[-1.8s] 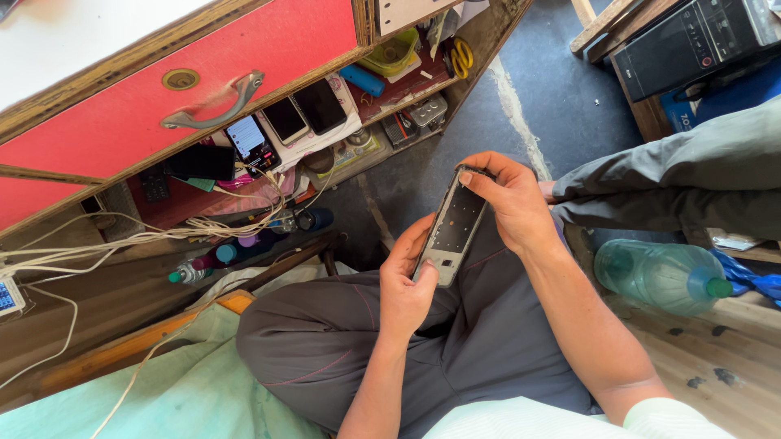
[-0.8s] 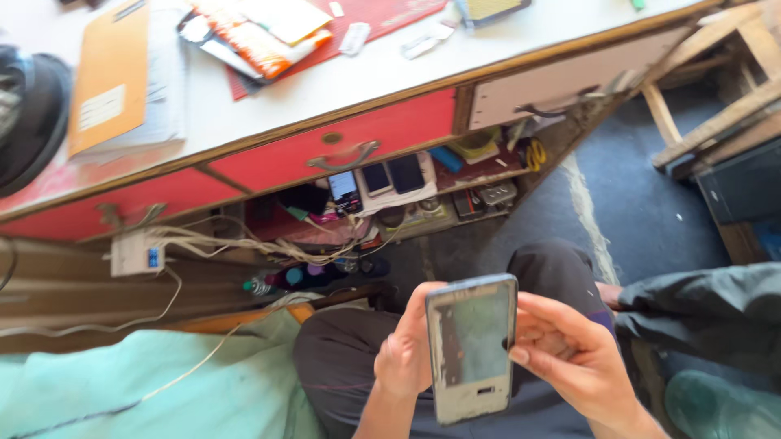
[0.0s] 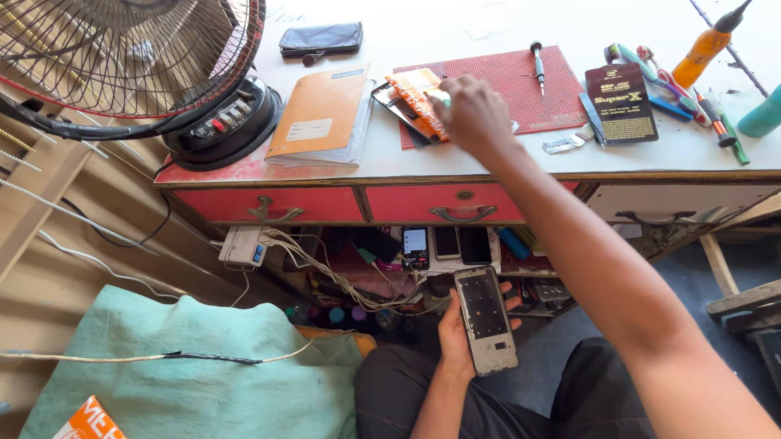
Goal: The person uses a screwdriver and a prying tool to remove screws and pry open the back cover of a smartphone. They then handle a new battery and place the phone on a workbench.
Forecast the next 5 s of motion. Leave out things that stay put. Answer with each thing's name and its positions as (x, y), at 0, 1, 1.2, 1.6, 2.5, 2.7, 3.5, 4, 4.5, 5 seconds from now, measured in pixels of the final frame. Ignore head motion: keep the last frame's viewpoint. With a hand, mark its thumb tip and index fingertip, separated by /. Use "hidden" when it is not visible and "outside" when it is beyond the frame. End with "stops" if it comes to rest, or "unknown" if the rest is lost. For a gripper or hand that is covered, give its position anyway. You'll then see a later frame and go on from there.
opened smartphone body: (486, 320) (491, 326) (490, 326) (490, 324) (491, 326) (494, 329) (489, 330) (493, 331) (491, 338) (506, 359)
white phone battery with yellow edges: (427, 95) (473, 95) (476, 96) (485, 94) (507, 331) (499, 337) (492, 339) (498, 338) (501, 346) (518, 371)
left hand: (449, 290)/(492, 276) (488, 301)/(477, 281) (488, 302)/(477, 281) (478, 299)/(478, 284) (452, 301)/(481, 291) (456, 302)/(486, 294) (473, 308)/(485, 290) (488, 312)/(488, 293) (490, 312)/(471, 291) (510, 329)/(492, 303)
right hand: (426, 103)/(444, 84) (463, 80)/(479, 71) (471, 80)/(485, 78) (490, 64)/(483, 72) (516, 329)/(512, 293) (511, 336)/(508, 300) (514, 337)/(507, 319) (516, 348)/(508, 332) (512, 348)/(503, 339) (512, 335)/(508, 339)

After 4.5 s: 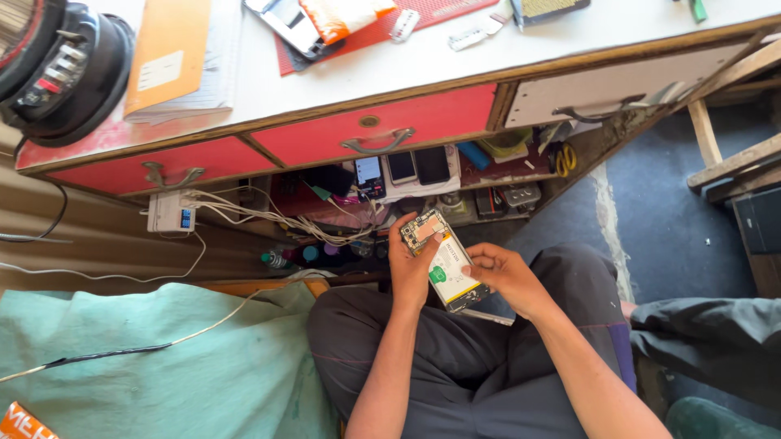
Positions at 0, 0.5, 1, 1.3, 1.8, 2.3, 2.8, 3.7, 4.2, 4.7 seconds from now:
opened smartphone body: (444, 260) (462, 276) (475, 251) (472, 254) (515, 217) (559, 209) (525, 218) (527, 216) (532, 218) (485, 225)
white phone battery with yellow edges: (449, 270) (466, 289) (474, 259) (471, 259) (505, 222) (541, 211) (509, 223) (514, 221) (518, 226) hidden
orange and white Mercury pouch: (348, 15) (348, 15) outside outside (415, 210) (463, 264) (456, 255) (447, 255) (453, 259) (463, 258)
left hand: (439, 236)/(420, 215) (463, 248)/(445, 224) outside outside (420, 233)/(388, 177) (465, 290)/(449, 243) (463, 280)/(440, 227) (460, 276)/(433, 229) (466, 280)/(443, 230) (476, 283)/(440, 235)
right hand: (465, 266)/(459, 257) (468, 252)/(466, 256) (492, 226)/(488, 226) (488, 227)/(482, 227) (549, 210)/(551, 201) (589, 223)/(605, 215) (556, 223)/(589, 203) (559, 217)/(592, 196) (559, 217)/(590, 194) (505, 233)/(509, 210)

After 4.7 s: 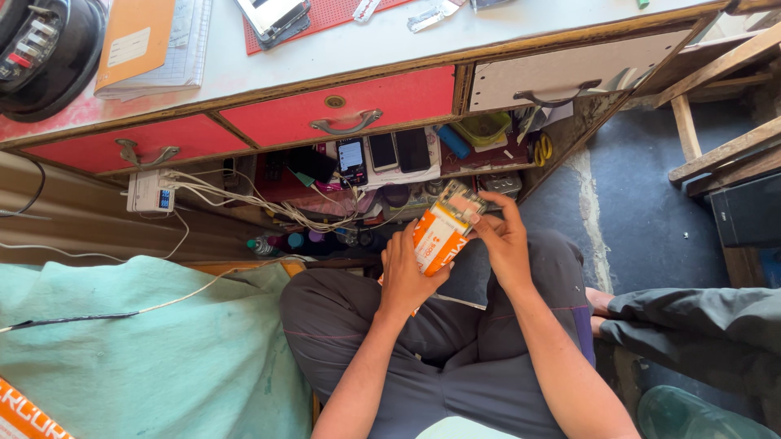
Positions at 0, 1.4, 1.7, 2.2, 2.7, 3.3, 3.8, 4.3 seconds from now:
left hand: (447, 267)/(414, 220) (302, 21)/(289, 8) outside outside outside outside outside outside
right hand: (475, 217)/(480, 196) (479, 206)/(477, 198) (474, 204)/(473, 196) stops

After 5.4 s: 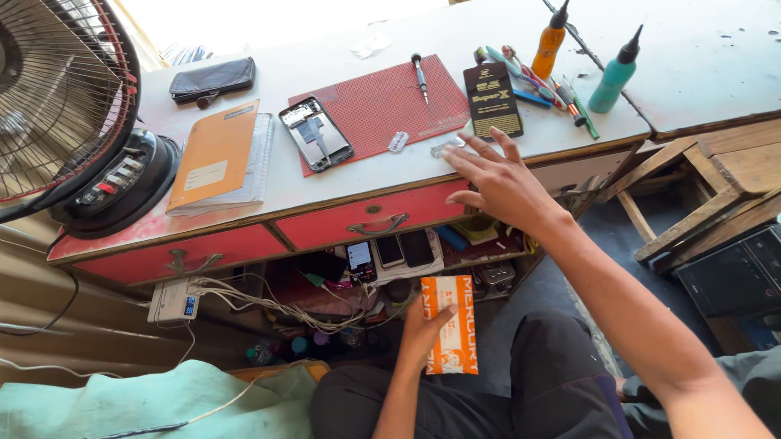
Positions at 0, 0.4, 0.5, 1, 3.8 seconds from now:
left hand: (454, 307)/(448, 294) (458, 307)/(452, 295) (457, 306)/(451, 295) (456, 306)/(451, 294) (446, 320)/(440, 309)
right hand: (452, 194)/(449, 153) (427, 151)/(415, 142) (407, 140)/(394, 129) (398, 147)/(391, 133) unknown

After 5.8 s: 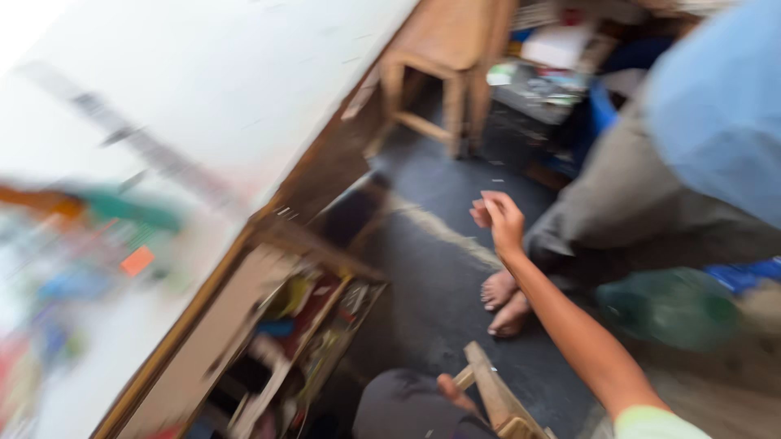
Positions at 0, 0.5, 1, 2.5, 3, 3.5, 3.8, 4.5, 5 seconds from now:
orange and white Mercury pouch: hidden outside outside outside (395, 427) (357, 356) (230, 402) (332, 306) (361, 300)
teal squeeze bottle: (137, 210) (137, 210) (116, 191) (75, 240) stops
left hand: (300, 415)/(282, 403) (301, 437)/(289, 428) outside/(276, 432) outside unknown
right hand: (484, 191)/(478, 186) (370, 326)/(357, 306) (143, 209)/(136, 139) (160, 146)/(123, 138) (201, 193)/(157, 158) (256, 214)/(249, 171) (300, 327)/(281, 296) (343, 343)/(342, 321) (372, 332)/(353, 286)

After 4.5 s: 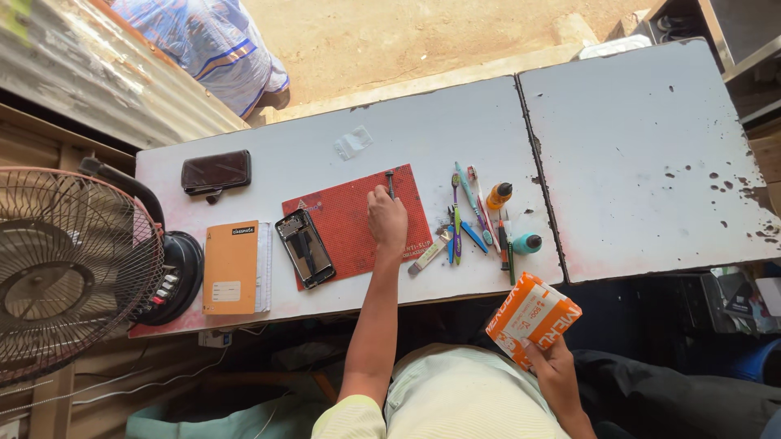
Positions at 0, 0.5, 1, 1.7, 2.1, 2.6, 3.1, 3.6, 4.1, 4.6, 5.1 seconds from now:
orange and white Mercury pouch: (532, 320) (541, 327) (526, 345) (531, 355) (549, 372) (569, 370) (585, 361) (587, 362) (549, 381) (538, 438) outside
small precision screwdriver: (390, 185) (437, 207) (437, 207) (437, 207) (437, 207) (437, 207) (437, 207) (403, 214) (400, 213) hidden hidden
dark brown flip phone case: (216, 171) (216, 171) (215, 175) (380, 227) (377, 236) (377, 236) (377, 236) (377, 236) (377, 236) (377, 236) hidden
blue cutters and green-purple toothbrush: (458, 227) (458, 227) (458, 227) (458, 227) (458, 227) (458, 227) (451, 219) (432, 219) (447, 219) (444, 204) (484, 237)
left hand: (401, 195)/(388, 190) (335, 172)/(324, 170) (266, 159)/(241, 140) (422, 279)/(417, 256) (449, 239)/(443, 223) (447, 228)/(435, 217) (431, 230)/(422, 215) (423, 238)/(407, 217) (429, 234)/(422, 221) (422, 209)/(413, 200) (440, 213)/(435, 195)
right hand: (525, 341)/(527, 328) (534, 345)/(542, 316) (521, 365)/(526, 352) (526, 378)/(528, 365) (538, 393)/(541, 383) (559, 394)/(561, 385) (575, 384)/(578, 376) (576, 384)/(579, 375) (537, 402)/(542, 391) outside outside

